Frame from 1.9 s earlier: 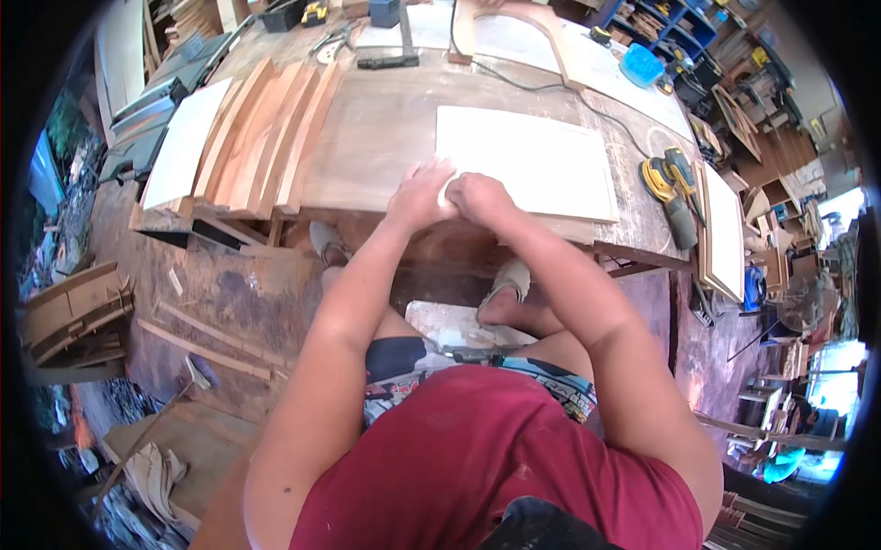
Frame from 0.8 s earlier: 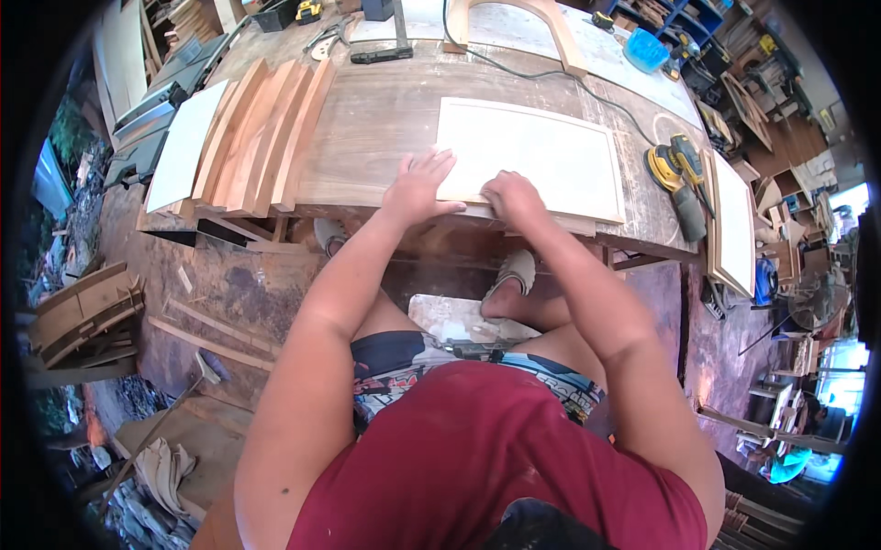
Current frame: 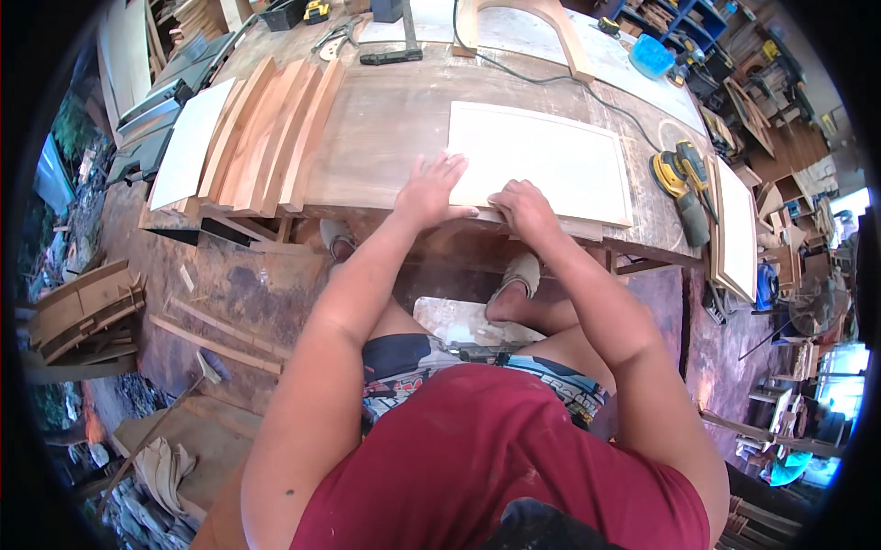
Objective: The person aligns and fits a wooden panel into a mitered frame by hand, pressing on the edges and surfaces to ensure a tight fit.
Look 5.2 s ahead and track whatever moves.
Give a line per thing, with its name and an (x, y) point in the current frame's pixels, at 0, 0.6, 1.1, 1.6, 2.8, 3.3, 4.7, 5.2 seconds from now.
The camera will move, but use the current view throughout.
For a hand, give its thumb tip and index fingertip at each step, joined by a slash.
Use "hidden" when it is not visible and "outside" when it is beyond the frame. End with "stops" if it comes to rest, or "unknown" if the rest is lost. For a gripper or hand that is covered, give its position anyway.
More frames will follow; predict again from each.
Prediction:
small piece of sandpaper: (497, 206) hidden hidden hidden hidden hidden hidden (527, 214)
left hand: (469, 206)/(464, 156) (472, 209)/(466, 157) (474, 211)/(467, 160) (470, 212)/(467, 164) (476, 212)/(468, 162) (478, 214)/(470, 162) (471, 150)/(472, 128) (472, 155)/(475, 135)
right hand: (500, 200)/(496, 201) (485, 202)/(482, 204) (495, 201)/(494, 203) (472, 203)/(472, 207) (494, 208)/(491, 212) (538, 213)/(532, 210) (523, 202)/(522, 208) (528, 211)/(523, 209)

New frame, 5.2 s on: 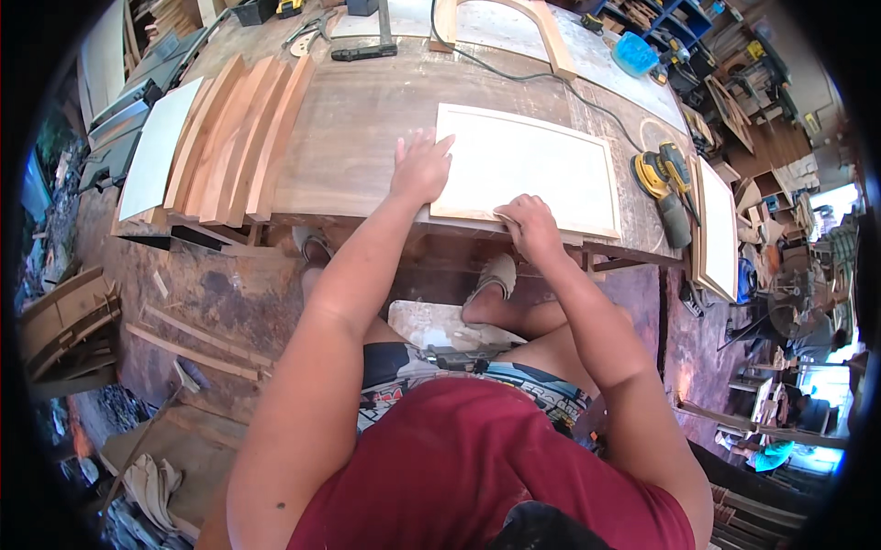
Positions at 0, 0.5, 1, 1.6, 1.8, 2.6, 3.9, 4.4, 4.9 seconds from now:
white panel in mitered wooden frame: (524, 168) (526, 168) (529, 172) (527, 177) (528, 178) (530, 180) (532, 183) (534, 178) (532, 187)
right hand: (505, 214)/(499, 212) (516, 219)/(506, 211) (486, 220)/(474, 212) (489, 211)/(484, 213) (522, 213)/(518, 213) (510, 217)/(507, 217) (526, 225)/(520, 223) (573, 228)/(568, 226) (524, 227)/(515, 223)

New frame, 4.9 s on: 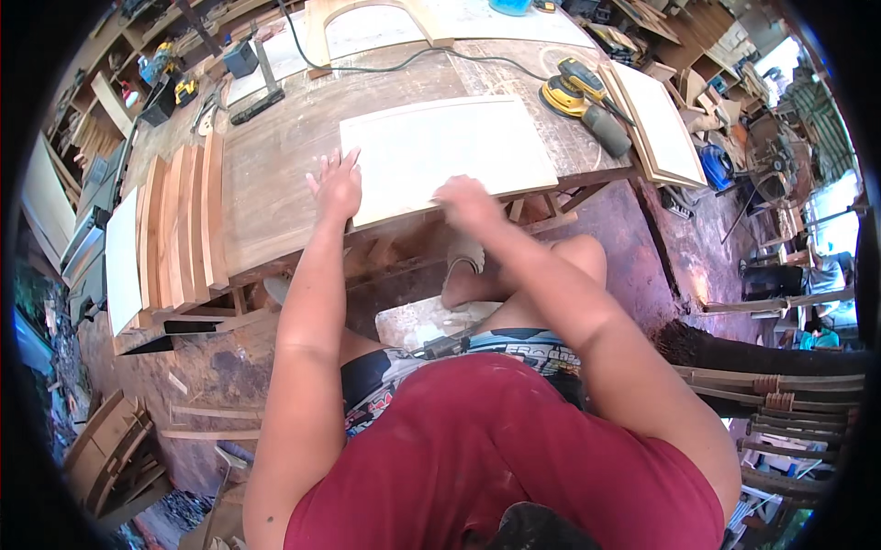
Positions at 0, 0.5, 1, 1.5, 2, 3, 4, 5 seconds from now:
small piece of sandpaper: hidden (447, 201) (480, 194) (512, 188) (541, 183) (548, 189) (552, 185) (545, 183)
right hand: (453, 196)/(444, 196) (462, 199)/(451, 195) (463, 196)/(453, 188) (514, 194)/(501, 185) (549, 182)/(538, 175) (550, 187)/(544, 175) (559, 181)/(549, 178) (549, 180)/(545, 180)

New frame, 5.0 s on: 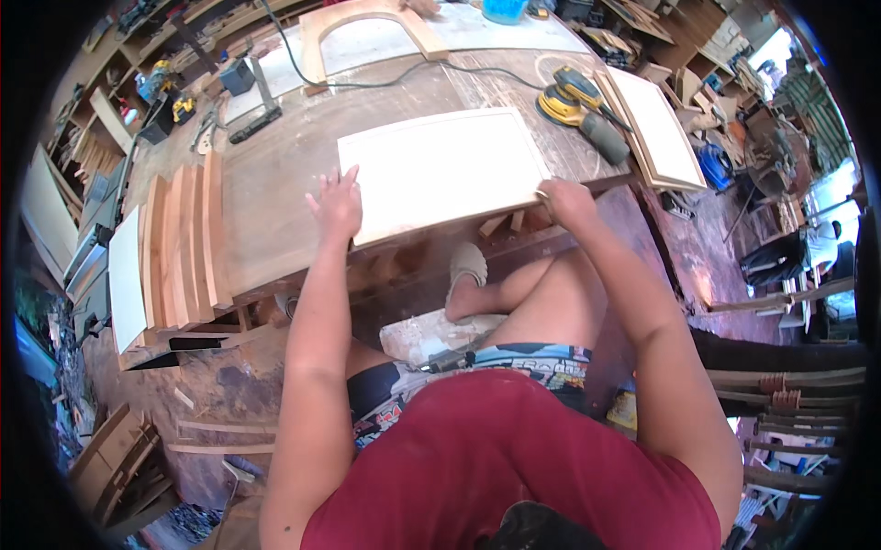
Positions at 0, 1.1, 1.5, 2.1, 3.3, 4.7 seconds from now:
small piece of sandpaper: (542, 195) (513, 200) (463, 212) (387, 229) (383, 232) hidden
right hand: (546, 193)/(542, 193) (510, 200)/(503, 201) (470, 209)/(460, 208) (387, 225)/(382, 225) (394, 225)/(392, 226) (430, 220)/(427, 221)

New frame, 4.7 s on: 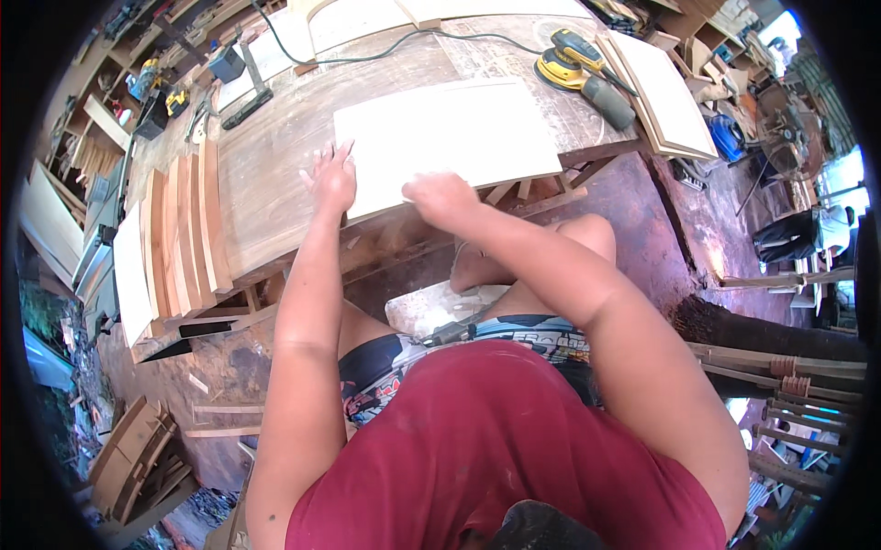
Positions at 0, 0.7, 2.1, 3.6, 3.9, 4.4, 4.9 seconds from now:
white panel in mitered wooden frame: (445, 144) (424, 143) (396, 144) (391, 152) (385, 155) (394, 153) (393, 154)
small piece of sandpaper: hidden (570, 157) (485, 164) (504, 130) (500, 132) (500, 102) (502, 108)
left hand: (347, 160)/(346, 139) (329, 148)/(327, 127) (407, 200)/(390, 176) (473, 207)/(451, 190) stops
right hand: (423, 192)/(420, 193) (555, 153)/(556, 148) (471, 163)/(473, 161) (486, 127)/(506, 125) (485, 127)/(504, 126) (484, 105)/(505, 101) (485, 105)/(507, 101)

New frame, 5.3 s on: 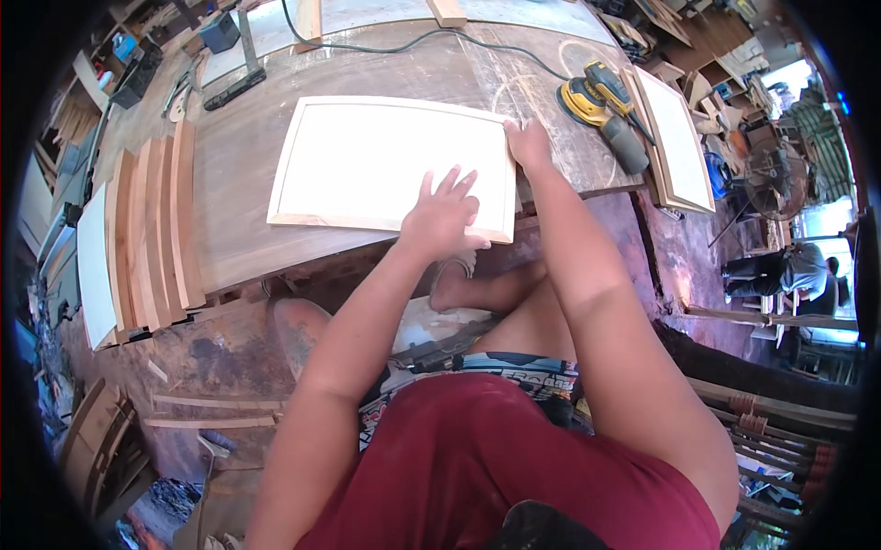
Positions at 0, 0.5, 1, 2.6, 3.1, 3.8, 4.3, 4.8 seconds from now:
small piece of sandpaper: (520, 125) (517, 143) (526, 127) (517, 182) (521, 182) (522, 185) (516, 194) (506, 161)
right hand: (503, 120)/(523, 124) (502, 137)/(521, 138) (507, 131)/(526, 132) (500, 186)/(516, 179) (504, 188)/(518, 180) (505, 191)/(517, 184) (500, 194)/(511, 184) (493, 155)/(507, 149)

